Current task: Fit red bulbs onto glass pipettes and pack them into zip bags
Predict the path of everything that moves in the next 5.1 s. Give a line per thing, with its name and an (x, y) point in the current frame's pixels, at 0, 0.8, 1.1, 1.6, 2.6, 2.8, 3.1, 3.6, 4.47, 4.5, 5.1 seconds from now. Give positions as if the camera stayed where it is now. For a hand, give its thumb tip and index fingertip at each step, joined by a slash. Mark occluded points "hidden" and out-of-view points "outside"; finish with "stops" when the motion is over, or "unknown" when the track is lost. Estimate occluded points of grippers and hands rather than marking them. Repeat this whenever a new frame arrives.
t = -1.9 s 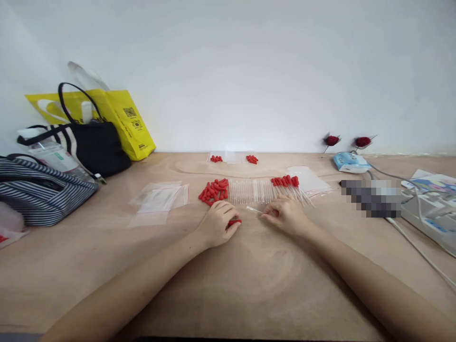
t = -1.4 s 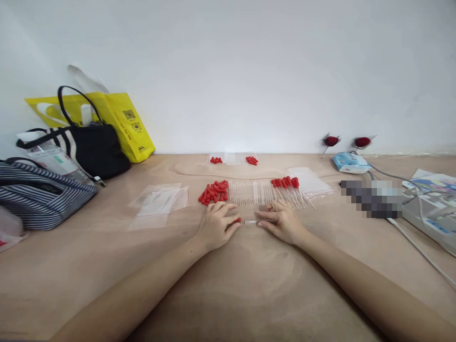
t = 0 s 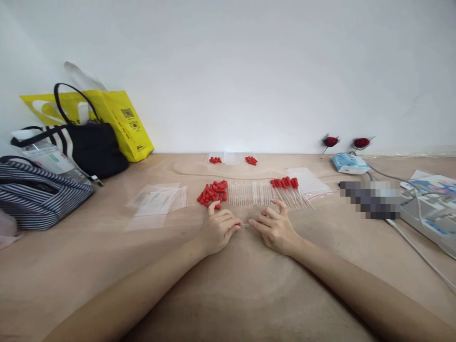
red rubber bulb: (236, 225) (237, 223) (238, 225) (243, 206) (275, 182) stops
clear glass pipette: (251, 224) (252, 223) (252, 225) (258, 212) (280, 193) hidden hidden hidden (281, 197) stops
clear glass pipette: hidden hidden hidden hidden hidden hidden hidden (266, 202) (256, 224) (256, 225) (252, 219)
left hand: (239, 225)/(241, 226) (238, 225)/(238, 225) (237, 225)/(237, 229) (238, 222)/(235, 204) (227, 212)/(225, 209) (220, 207)/(218, 203) (217, 191)/(212, 187) (217, 186)/(217, 185) (235, 223)/(238, 222) (235, 223)/(238, 221) (235, 219)/(237, 219)
right hand: (258, 224)/(250, 226) (254, 223)/(251, 223) (254, 224)/(251, 225) (262, 214)/(260, 215) (276, 195)/(278, 201) (278, 195)/(279, 201) (277, 197)/(280, 201) (271, 205)/(273, 206) (260, 223)/(258, 223) (260, 223)/(258, 223) (256, 220)/(253, 222)

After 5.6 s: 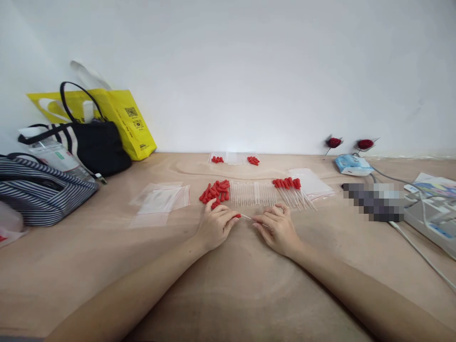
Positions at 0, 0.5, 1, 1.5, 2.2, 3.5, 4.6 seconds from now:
red rubber bulb: (236, 217) (236, 225) (237, 227) (239, 229) (237, 226) (276, 182) (274, 184)
clear glass pipette: (252, 219) (251, 225) (251, 226) (251, 229) (251, 227) (281, 193) hidden
left hand: (238, 218)/(240, 217) (239, 222)/(241, 224) (241, 226)/(243, 229) (243, 229)/(245, 231) (243, 229)/(243, 229) (235, 216)/(234, 200) (234, 218)/(235, 213)
right hand: (257, 223)/(253, 222) (257, 226)/(251, 227) (261, 226)/(250, 226) (253, 228)/(249, 230) (254, 226)/(251, 229) (282, 191)/(281, 192) (276, 196)/(279, 201)

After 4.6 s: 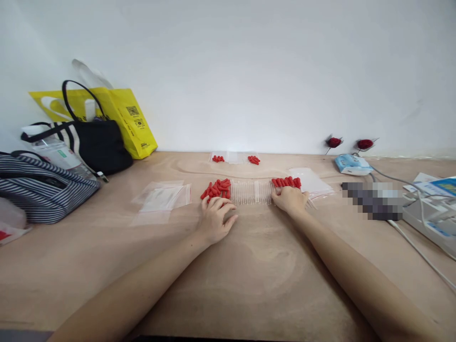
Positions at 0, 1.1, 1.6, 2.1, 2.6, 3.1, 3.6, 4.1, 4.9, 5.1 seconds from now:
left hand: (236, 216)/(236, 211) (227, 184)/(223, 185) (230, 191)/(228, 192) (235, 220)/(235, 211) (240, 217)/(240, 217) (239, 215)/(239, 215) (238, 218)/(239, 220) (242, 224)/(242, 225) stops
right hand: (277, 195)/(279, 200) (264, 222)/(265, 223) (264, 225)/(265, 225) (263, 226)/(259, 218) (261, 221)/(260, 223) (259, 222)/(256, 219) (260, 226)/(251, 224) (259, 222)/(254, 223) (256, 222)/(255, 229) (255, 224)/(256, 234)

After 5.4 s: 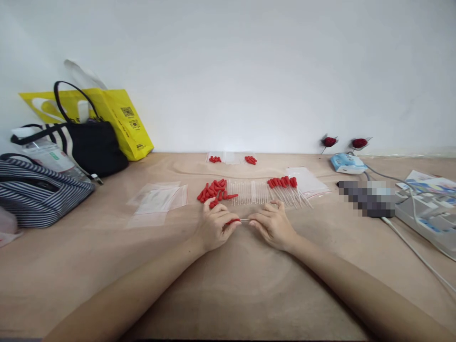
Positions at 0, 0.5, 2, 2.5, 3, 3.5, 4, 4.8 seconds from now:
red rubber bulb: (235, 220) (269, 181) stops
clear glass pipette: (249, 220) (274, 192) hidden (275, 195) stops
red rubber bulb: (232, 197) (232, 197) (236, 202) (231, 223) (233, 220) (233, 217) (232, 219) (236, 230)
clear glass pipette: hidden hidden hidden (254, 220) (252, 221) (249, 221) (247, 222) (248, 228)
left hand: (240, 222)/(239, 223) (233, 215)/(231, 196) (235, 204)/(234, 204) (232, 226)/(231, 223) (236, 220)/(237, 221) (233, 217)/(235, 219) (235, 219)/(236, 221) (240, 230)/(242, 232)
right hand: (252, 221)/(249, 223) (276, 194)/(275, 195) (274, 194)/(276, 197) (261, 220)/(265, 223) (256, 220)/(253, 221) (253, 221)/(252, 224) (252, 226)/(247, 225) (251, 228)/(247, 230)

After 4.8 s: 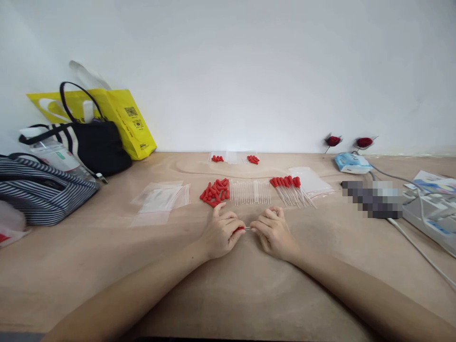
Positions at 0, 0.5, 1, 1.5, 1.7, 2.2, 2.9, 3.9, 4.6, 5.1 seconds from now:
red rubber bulb: (239, 229) (236, 223) (264, 184) (269, 181) stops
clear glass pipette: (252, 228) (250, 222) (273, 195) (274, 191) (275, 192) (276, 193) stops
left hand: (243, 229)/(245, 232) (243, 226)/(243, 225) (231, 212)/(229, 196) (230, 215)/(231, 206) (228, 211)/(227, 204) (216, 196)/(208, 194) (213, 191)/(208, 193) (240, 225)/(242, 223) (241, 216)/(242, 218) (242, 218)/(241, 220)
right hand: (254, 228)/(250, 230) (251, 222)/(248, 225) (272, 197)/(273, 199) (274, 189)/(276, 192) (273, 190)/(274, 195) (274, 193)/(276, 195) (267, 219)/(270, 221) (259, 224)/(256, 224) (257, 223)/(254, 223) (256, 226)/(253, 226)

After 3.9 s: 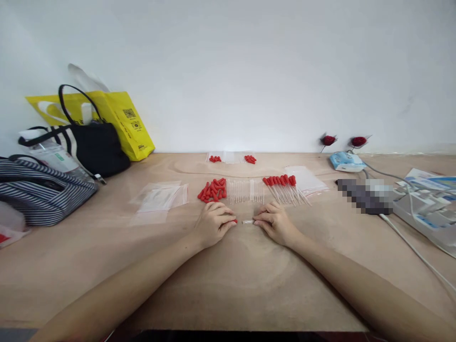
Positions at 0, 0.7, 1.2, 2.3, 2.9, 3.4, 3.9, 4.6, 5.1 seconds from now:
red rubber bulb: (234, 221) (234, 213) (232, 215) (234, 223) (234, 218) (266, 180) stops
clear glass pipette: (253, 222) (250, 218) (248, 219) (249, 224) (248, 220) (271, 190) stops
red rubber bulb: hidden hidden hidden hidden hidden hidden hidden (210, 195) (231, 217)
left hand: (236, 222)/(238, 221) (237, 214)/(239, 216) (238, 216)/(238, 218) (241, 225)/(240, 226) (239, 220)/(239, 222) (224, 206)/(224, 196) (222, 206)/(222, 200) (220, 203)/(221, 202) (232, 224)/(234, 224)
right hand: (255, 222)/(253, 222) (253, 221)/(250, 221) (252, 223)/(249, 224) (250, 224)/(247, 226) (250, 223)/(247, 224) (273, 190)/(273, 187) (268, 188)/(270, 191) (268, 190)/(270, 194) (267, 217)/(260, 214)

